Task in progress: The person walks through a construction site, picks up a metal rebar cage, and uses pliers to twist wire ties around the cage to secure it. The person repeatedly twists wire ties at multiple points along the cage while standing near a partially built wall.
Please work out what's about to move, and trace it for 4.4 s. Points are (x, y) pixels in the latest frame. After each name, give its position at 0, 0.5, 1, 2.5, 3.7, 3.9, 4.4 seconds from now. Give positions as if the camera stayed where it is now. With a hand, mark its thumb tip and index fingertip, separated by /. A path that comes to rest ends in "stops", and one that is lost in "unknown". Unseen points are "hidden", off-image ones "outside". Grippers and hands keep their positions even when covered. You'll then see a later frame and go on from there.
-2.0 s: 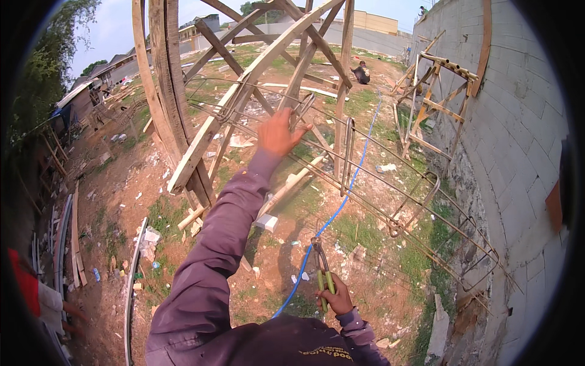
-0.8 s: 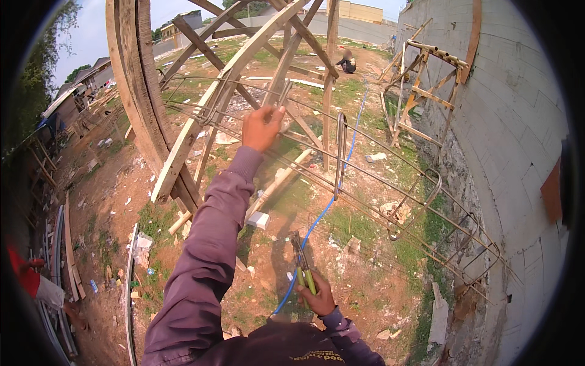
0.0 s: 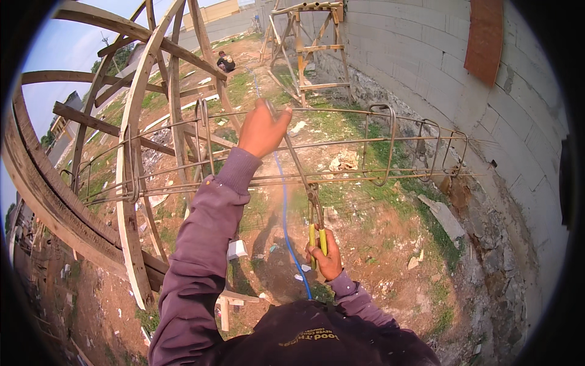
pliers with yellow-green handles: (316, 224) (339, 191) (311, 196) (275, 103) hidden hidden (246, 154)
long steel rebar cage: (292, 151) (294, 156) (289, 153) (231, 157) (227, 164) (226, 162) (225, 167)
left hand: (288, 110)/(263, 108) (286, 110)/(266, 107) (290, 110)/(269, 102) (188, 139)/(192, 137) (186, 143)/(190, 138) (185, 153)/(182, 148) (188, 171)/(185, 162)
right hand: (311, 244)/(314, 228) (329, 205)/(328, 198) (301, 212)/(296, 213) (255, 98)/(261, 90) (253, 113)/(259, 103) (261, 99)/(267, 92) (273, 202)/(281, 163)

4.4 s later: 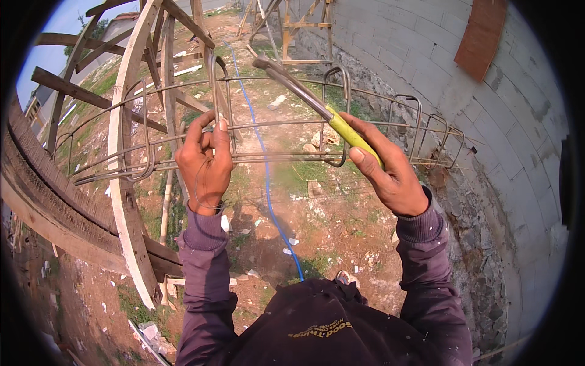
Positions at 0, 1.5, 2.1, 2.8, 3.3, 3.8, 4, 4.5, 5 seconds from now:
pliers with yellow-green handles: (315, 105) (281, 179) (311, 219) (388, 225) (392, 224) (417, 203) (427, 194) (428, 200) (438, 173)
long steel rebar cage: (261, 124) (358, 126) (333, 126) (326, 134) (326, 134) (326, 134) (326, 134) (374, 132) (370, 132)
left hand: (222, 125)/(214, 115) (300, 135)/(291, 130) (334, 122)/(327, 83) (393, 203)/(384, 218) (387, 239)/(384, 242) (404, 239)/(401, 233) (403, 197)/(403, 184) (388, 119)/(409, 97) (392, 99)/(402, 91)
right hand: (353, 156)/(349, 120) (274, 207)/(292, 195) (305, 247)/(309, 228) (381, 239)/(377, 235) (384, 232)/(379, 229) (408, 211)/(406, 209) (418, 202)/(415, 202) (420, 208)/(418, 208) (434, 177)/(433, 181)

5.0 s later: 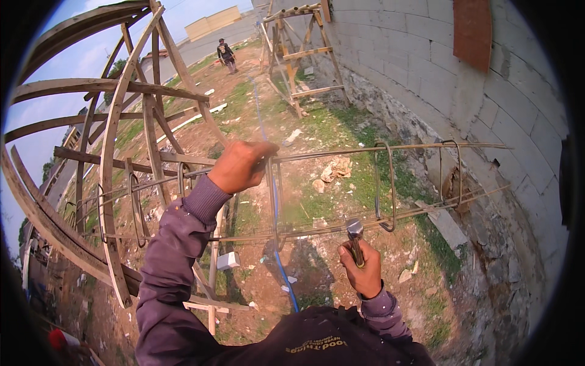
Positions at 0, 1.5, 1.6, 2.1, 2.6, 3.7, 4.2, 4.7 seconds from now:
pliers with yellow-green handles: (356, 242) (309, 213) (308, 212) (307, 245) (338, 235) (270, 206) (254, 176) (263, 170)
long steel rebar cage: (279, 194) (202, 199) (202, 200) (188, 201) (202, 205) (251, 194) (247, 162) (250, 169)
left hand: (259, 165)/(273, 149) (262, 228)/(262, 222) (262, 230)/(260, 225) (255, 214)/(256, 222) (267, 256)/(257, 246) (259, 168)/(252, 165) (266, 128)/(267, 136) (268, 134)/(271, 123)
right hand: (341, 249)/(346, 252) (291, 225)/(297, 227) (294, 226)/(300, 228) (310, 242)/(300, 221) (337, 233)/(334, 226) (287, 224)/(295, 223) (274, 191)/(278, 188) (284, 178)/(286, 174)

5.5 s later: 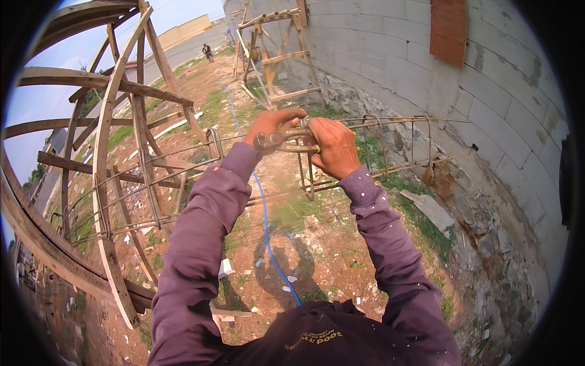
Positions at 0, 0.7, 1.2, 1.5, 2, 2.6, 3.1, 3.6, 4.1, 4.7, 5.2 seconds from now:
pliers with yellow-green handles: (288, 142) (300, 122) (309, 119) (310, 120) (302, 136) (386, 179) (372, 213) (374, 223) stops
long steel rebar cage: (265, 165) (276, 186) (279, 188) (281, 191) (283, 199) (294, 198) stops
left hand: (296, 123)/(301, 113) (296, 159)/(302, 136) (294, 155)/(300, 143) (297, 156)/(303, 143) (297, 169)/(309, 159) (295, 167)/(309, 152) (296, 175)/(312, 157) stops
right hand: (311, 145)/(317, 133) (323, 137)/(321, 124) (317, 134)/(324, 126) (317, 140)/(325, 131) (308, 158)/(316, 151) (376, 176)/(380, 175) (362, 208)/(374, 209) (321, 199)/(327, 193) (308, 184)/(313, 183) (310, 180)/(307, 185) (314, 180)/(309, 186)

